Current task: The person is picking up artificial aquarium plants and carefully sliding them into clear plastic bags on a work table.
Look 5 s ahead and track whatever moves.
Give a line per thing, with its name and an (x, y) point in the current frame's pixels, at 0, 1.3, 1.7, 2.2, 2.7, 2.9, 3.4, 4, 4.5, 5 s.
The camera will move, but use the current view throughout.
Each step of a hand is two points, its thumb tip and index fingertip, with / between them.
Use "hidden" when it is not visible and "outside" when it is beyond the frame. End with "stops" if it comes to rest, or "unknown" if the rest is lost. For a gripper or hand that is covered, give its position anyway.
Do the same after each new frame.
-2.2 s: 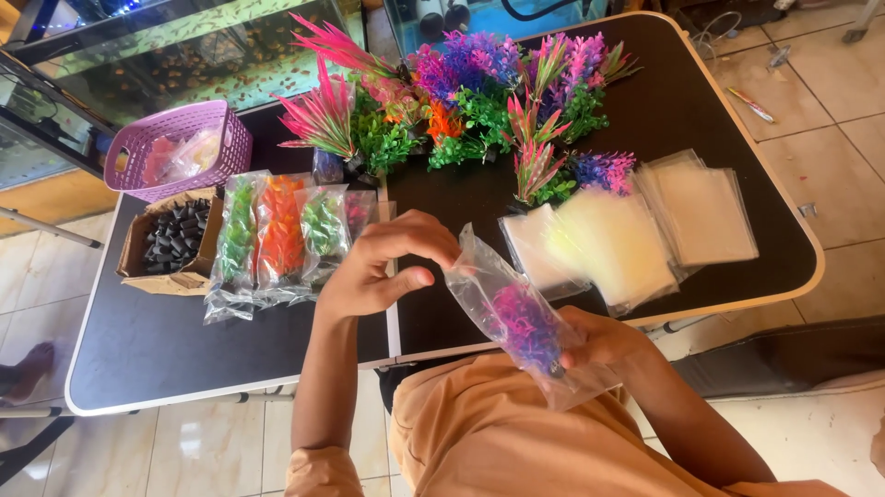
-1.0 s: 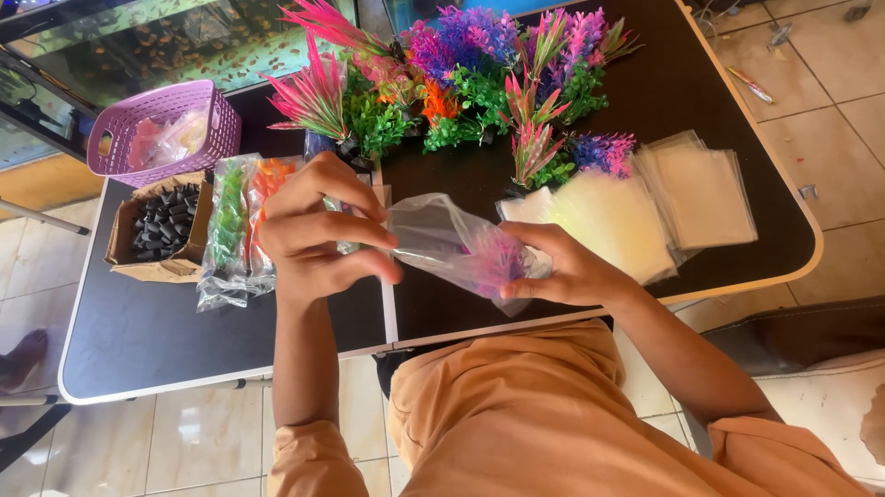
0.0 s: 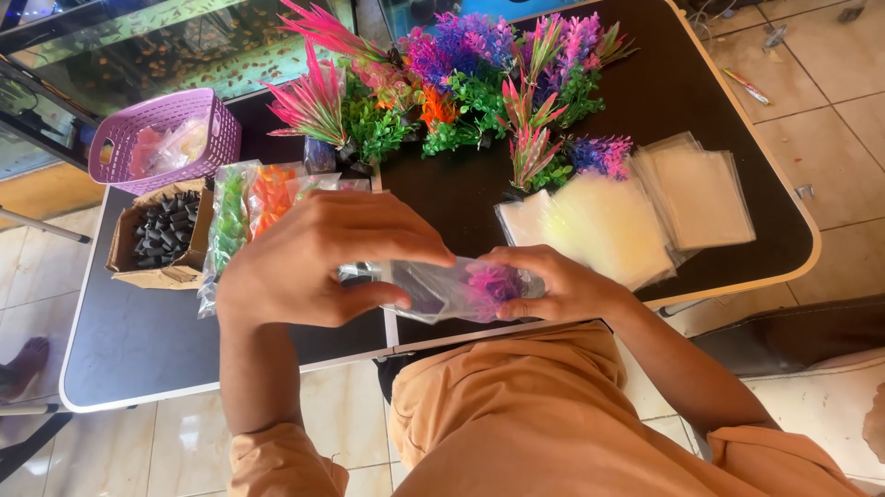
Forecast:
clear bag with purple and pink plant: (454, 289) (465, 253) (440, 217) (464, 167) (501, 191) (507, 199) (485, 211) (489, 251) (491, 268) (496, 283)
left hand: (423, 303)/(447, 264) (419, 249)/(410, 239) (322, 204)/(296, 159) (356, 186)/(348, 166) (417, 217)/(412, 169) (410, 248)/(412, 168) (507, 296)/(495, 235) (495, 330)/(485, 268) (492, 314)/(485, 310) (495, 323)/(493, 320)
right hand: (495, 315)/(469, 269) (510, 293)/(483, 220) (421, 182)/(437, 184) (450, 143)/(467, 132) (513, 128)/(516, 145) (538, 177)/(563, 140) (516, 198)/(509, 109) (516, 287)/(513, 274) (543, 277)/(535, 275) (548, 264)/(549, 266)

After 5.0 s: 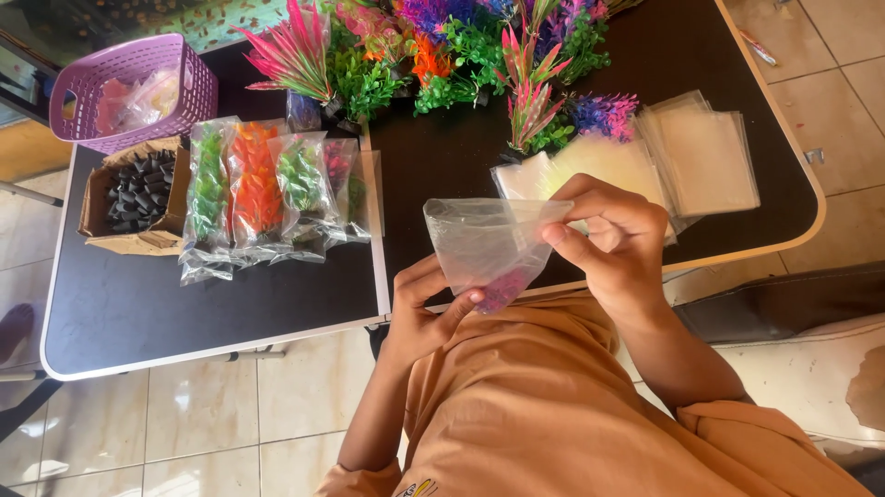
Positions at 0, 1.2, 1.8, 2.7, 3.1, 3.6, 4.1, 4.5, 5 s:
clear bag with purple and pink plant: (489, 248) (488, 279) (484, 244) (458, 245) (440, 220) (461, 236) (464, 265) (464, 230) (482, 221)
left hand: (488, 291)/(485, 287) (420, 264)/(434, 263) (456, 278)/(452, 253) (441, 263)/(430, 257) (419, 248)/(394, 222) (445, 267)/(432, 238) (472, 308)/(451, 223) (478, 251)/(453, 209) (454, 240)/(453, 189)
right hand: (545, 229)/(546, 231) (559, 245)/(548, 241) (556, 201)/(534, 197) (500, 253)/(505, 256) (518, 240)/(517, 249) (491, 260)/(489, 226) (472, 314)/(467, 213) (470, 260)/(478, 200) (514, 225)/(483, 208)

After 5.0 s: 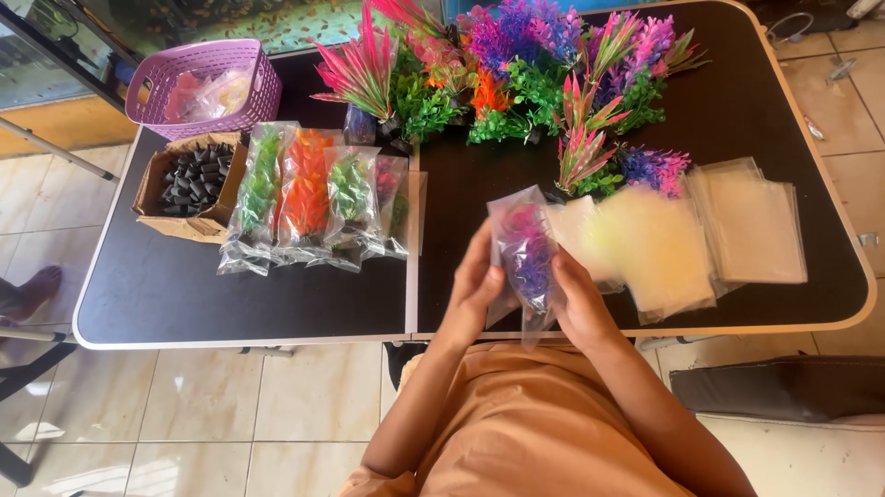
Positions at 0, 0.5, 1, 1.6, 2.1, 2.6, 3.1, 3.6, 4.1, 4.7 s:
clear bag with purple and pink plant: (524, 255) (532, 259) (534, 257) (532, 264) (562, 270) (569, 299) (540, 286) (497, 276) (498, 260) (496, 261)
left hand: (497, 270)/(500, 221) (529, 293)/(512, 221) (546, 308)/(529, 238) (546, 293)/(539, 236) (575, 311)/(561, 243) (584, 345)/(585, 275) (562, 332)/(544, 291) (492, 286)/(451, 239) (489, 280)/(494, 233) (489, 281)/(494, 236)
right hand: (555, 264)/(524, 242) (575, 242)/(531, 228) (581, 247)/(579, 199) (557, 278)/(549, 203) (607, 273)/(581, 201) (589, 247)/(553, 249) (522, 218)/(524, 226) (466, 215)/(470, 168) (489, 277)/(501, 229) (483, 284)/(497, 237)

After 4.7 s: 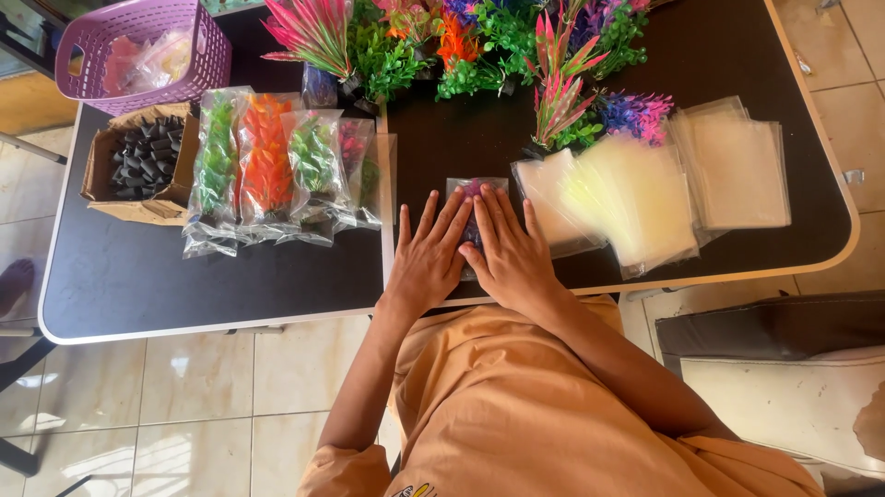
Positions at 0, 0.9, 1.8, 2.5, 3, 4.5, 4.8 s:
clear bag with purple and pink plant: (474, 225) (476, 226) (480, 231) (458, 175) (472, 153) (453, 138) (454, 136)
left hand: (468, 246)/(471, 199) (467, 250)/(482, 206) (476, 238)/(446, 176) (424, 135)/(424, 114) (428, 130)/(429, 110) (429, 131)/(431, 135) (427, 129)/(430, 132)
right hand: (462, 249)/(474, 200) (453, 233)/(476, 183) (496, 207)/(496, 166) (467, 122)/(475, 98) (498, 100)/(493, 100) (477, 119)/(477, 121) (480, 116)/(481, 120)

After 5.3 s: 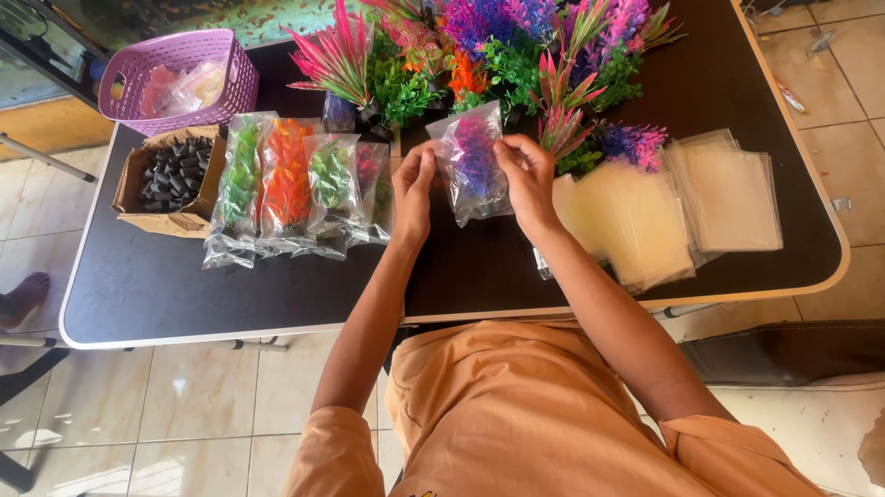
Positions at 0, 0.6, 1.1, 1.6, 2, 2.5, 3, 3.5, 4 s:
clear bag with purple and pink plant: (473, 162) (462, 171) (466, 150) (460, 146) (448, 141) (347, 125) (230, 168) (239, 172) (245, 173)
left hand: (429, 149)/(441, 140) (417, 148)/(432, 145) (469, 173)/(451, 144) (463, 167)/(445, 142) (452, 162)/(432, 139) (345, 150)/(328, 118) (209, 175)/(200, 148) (240, 152)/(226, 127) (268, 168)/(250, 145)

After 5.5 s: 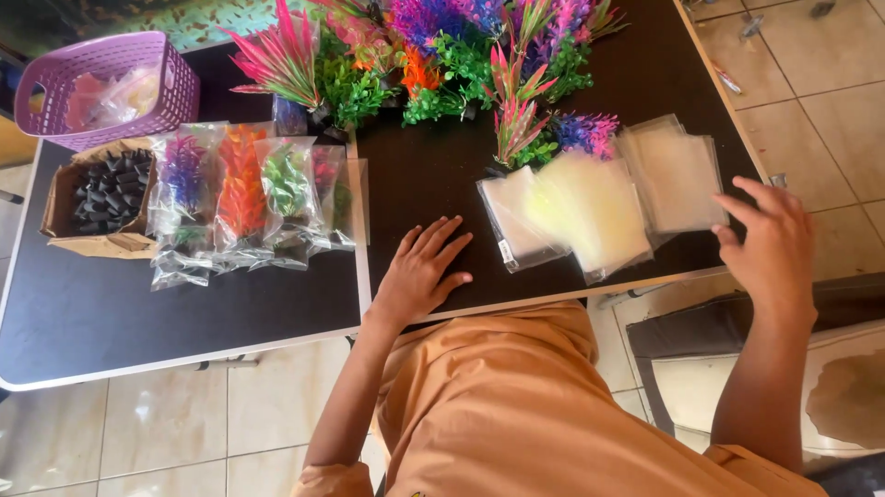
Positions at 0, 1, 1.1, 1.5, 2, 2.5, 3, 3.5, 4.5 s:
empty clear plastic bag: (678, 179) (744, 169) (668, 122) (390, 143) (385, 158) (359, 165) (381, 137) (364, 144) (360, 141)
left hand: (471, 275)/(469, 236) (443, 246)/(442, 244) (441, 226)/(441, 218) (363, 149)/(386, 136) (352, 144)/(358, 129) (298, 148)/(235, 139) (394, 200)/(425, 148) (374, 173)/(402, 160) (381, 161)/(388, 160)
right hand: (725, 230)/(715, 199) (790, 179)/(772, 198) (678, 169)/(665, 179) (413, 151)/(409, 165) (407, 162)/(411, 120) (417, 159)/(407, 139) (437, 138)/(430, 119) (423, 174)/(404, 138) (414, 171)/(418, 150)

